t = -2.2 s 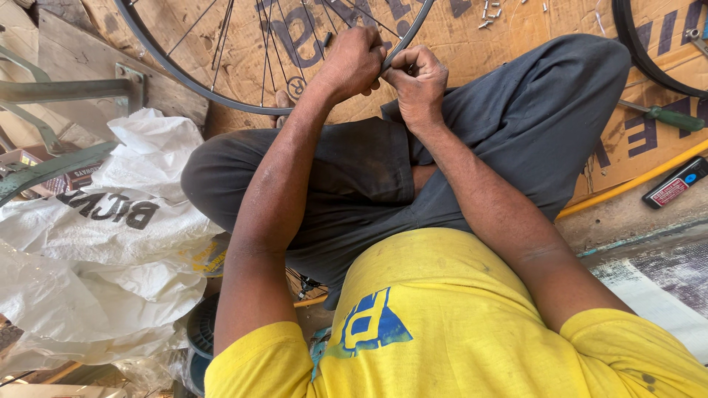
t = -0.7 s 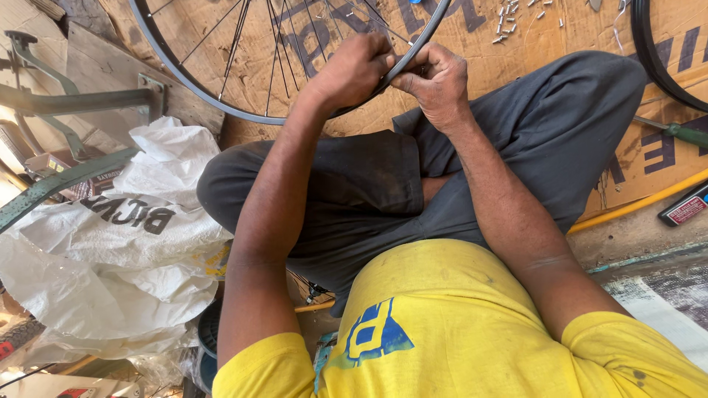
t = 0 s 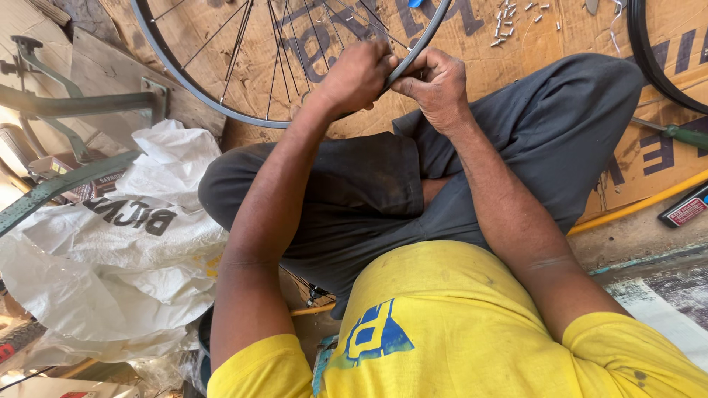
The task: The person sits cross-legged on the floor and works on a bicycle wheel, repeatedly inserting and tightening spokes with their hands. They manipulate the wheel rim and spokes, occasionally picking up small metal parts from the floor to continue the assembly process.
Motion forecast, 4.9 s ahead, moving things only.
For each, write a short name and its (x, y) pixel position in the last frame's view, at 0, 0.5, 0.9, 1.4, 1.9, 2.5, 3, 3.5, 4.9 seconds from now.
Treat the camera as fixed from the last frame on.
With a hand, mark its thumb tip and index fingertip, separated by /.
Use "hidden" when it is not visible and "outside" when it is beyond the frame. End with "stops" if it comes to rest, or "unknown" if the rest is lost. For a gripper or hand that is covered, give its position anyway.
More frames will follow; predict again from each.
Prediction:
spoked bicycle wheel with grey rim: (290, 49) (291, 46) (295, 45) (304, 47) (305, 49) (288, 33) (287, 29) (288, 34) (289, 41)
left hand: (396, 53)/(388, 68) (386, 71)/(371, 88) (363, 96)/(348, 112) (361, 104)/(346, 117) (364, 100)/(347, 109) outside/(355, 8) outside outside/(339, 13) (344, 8)/outside
right hand: (394, 79)/(402, 71) (390, 98)/(394, 92) (467, 47)/(468, 29) (439, 44)/(439, 36) (431, 46)/(429, 41) outside unknown

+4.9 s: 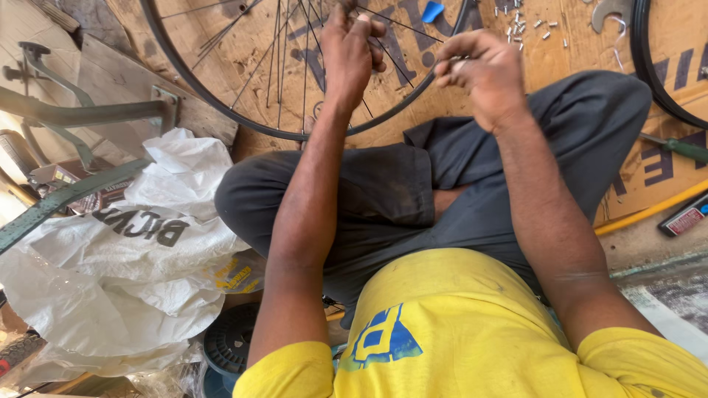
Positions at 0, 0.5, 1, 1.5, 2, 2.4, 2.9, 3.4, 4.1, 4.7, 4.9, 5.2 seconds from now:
spoked bicycle wheel with grey rim: (306, 53) (309, 68) (311, 83) (294, 93) (296, 86) (298, 81) (299, 79) (299, 78) (296, 73) (295, 68) (297, 68) (307, 72)
left hand: (361, 23)/outside (389, 96)/(377, 84) (402, 85)/(393, 86) (401, 80)/(397, 85) (397, 76)/(397, 83) (395, 68)/(393, 74) (403, 69)/(397, 72) (402, 68)/(395, 72) (406, 76)/(401, 78) (398, 79)/(395, 86) (412, 74)/(399, 84) (383, 113)/(370, 115)
right hand: (455, 62)/(445, 47) (432, 99)/(429, 94) (426, 107)/(425, 101) (453, 95)/(457, 91) (440, 83)/(440, 85) (420, 100)/(423, 100) (413, 98)/(420, 96) (407, 95)/(422, 93) (411, 93)/(419, 91) (412, 92)/(418, 89) (411, 95)/(417, 92) (475, 80)/(474, 63)

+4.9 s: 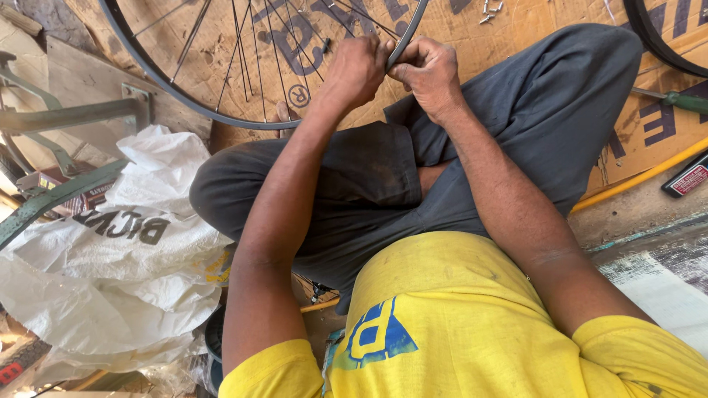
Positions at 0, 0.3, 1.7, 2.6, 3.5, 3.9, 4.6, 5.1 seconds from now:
spoked bicycle wheel with grey rim: (263, 49) (275, 52) (270, 59) (269, 79) (258, 67) (266, 67) stops
handful of small silver spoke nipples: hidden (456, 49) hidden hidden (391, 72) hidden hidden hidden
left hand: (389, 44)/(378, 57) (363, 91)/(350, 95) (359, 101)/(347, 108) (354, 86)/(352, 85) (370, 55)/(370, 69) (379, 51)/(378, 59) (375, 44)/(375, 59) (381, 47)/(379, 64)
right hand: (391, 68)/(397, 64) (461, 45)/(459, 25) (403, 41)/(398, 31) (397, 51)/(389, 47) (394, 79)/(397, 78) (383, 77)/(393, 81) (382, 75)/(395, 80) (379, 71)/(399, 70)

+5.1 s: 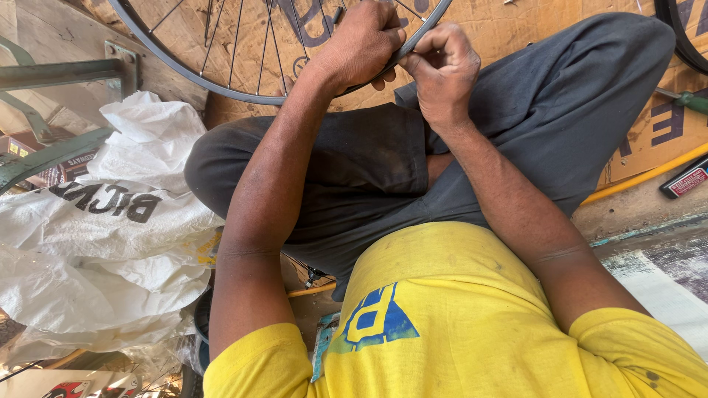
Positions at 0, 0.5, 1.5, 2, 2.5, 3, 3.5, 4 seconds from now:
spoked bicycle wheel with grey rim: (281, 39) (283, 37) (281, 30) (282, 30) (290, 29) outside outside (299, 16)
left hand: (403, 24)/(398, 43) (404, 24)/(398, 30) (397, 24)/(388, 39) (401, 21)/(389, 39) (387, 56)/(378, 67) (389, 95)/(374, 100) (385, 77)/(376, 79) (376, 64)/(371, 61)
right hand: (399, 51)/(420, 51) (398, 53)/(410, 48) (402, 49)/(406, 43) (399, 50)/(408, 47) (419, 48)/(425, 47) (376, 12)/outside outside outside

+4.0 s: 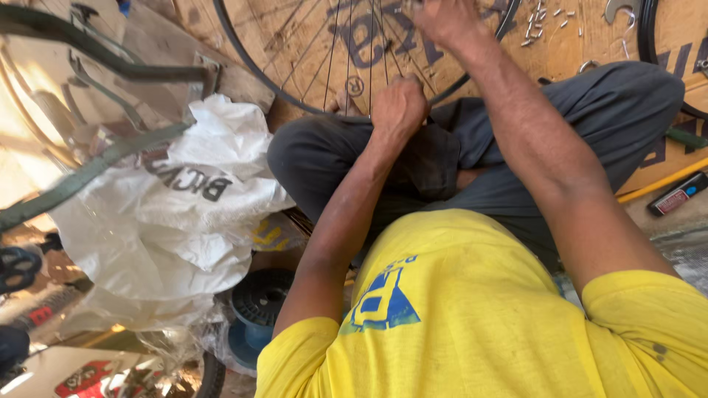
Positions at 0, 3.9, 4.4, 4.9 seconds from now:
spoked bicycle wheel with grey rim: (363, 44) (341, 49) stops
left hand: (417, 94)/(412, 91) (435, 71)/(427, 70) (436, 71)/(429, 75) (437, 65)/(430, 64)

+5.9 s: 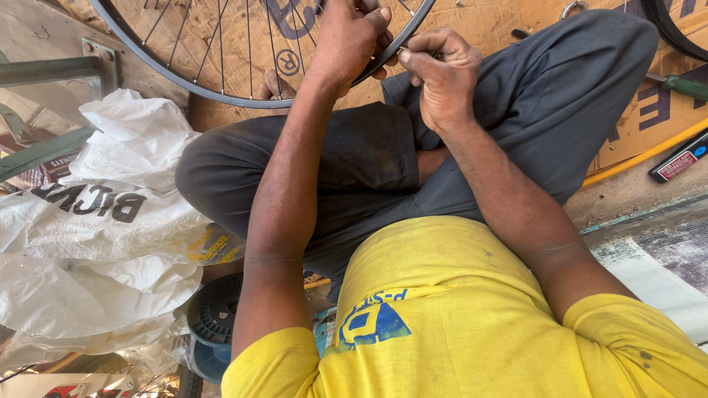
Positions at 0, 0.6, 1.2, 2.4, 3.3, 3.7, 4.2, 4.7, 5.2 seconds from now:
spoked bicycle wheel with grey rim: (261, 40) (262, 43) (265, 42) (267, 24) (266, 26) (268, 24) (267, 25) (260, 30) (261, 37)
handful of small silver spoke nipples: hidden (430, 53) (424, 49) (425, 46) (423, 46) (425, 44) (419, 49) (453, 22) hidden
left hand: (384, 7)/(381, 17) (385, 10)/(381, 20) (381, 15)/(382, 22) (397, 20)/(382, 33) (396, 25)/(382, 32) (386, 29)/(385, 27) (389, 25)/(371, 46) (350, 61)/(350, 51) (384, 46)/(376, 46)
right hand: (404, 53)/(413, 48) (392, 52)/(411, 43) (390, 56)/(398, 46) (392, 51)/(402, 46) (393, 50)/(402, 46) (395, 46)/(401, 43) (392, 54)/(396, 50) outside outside

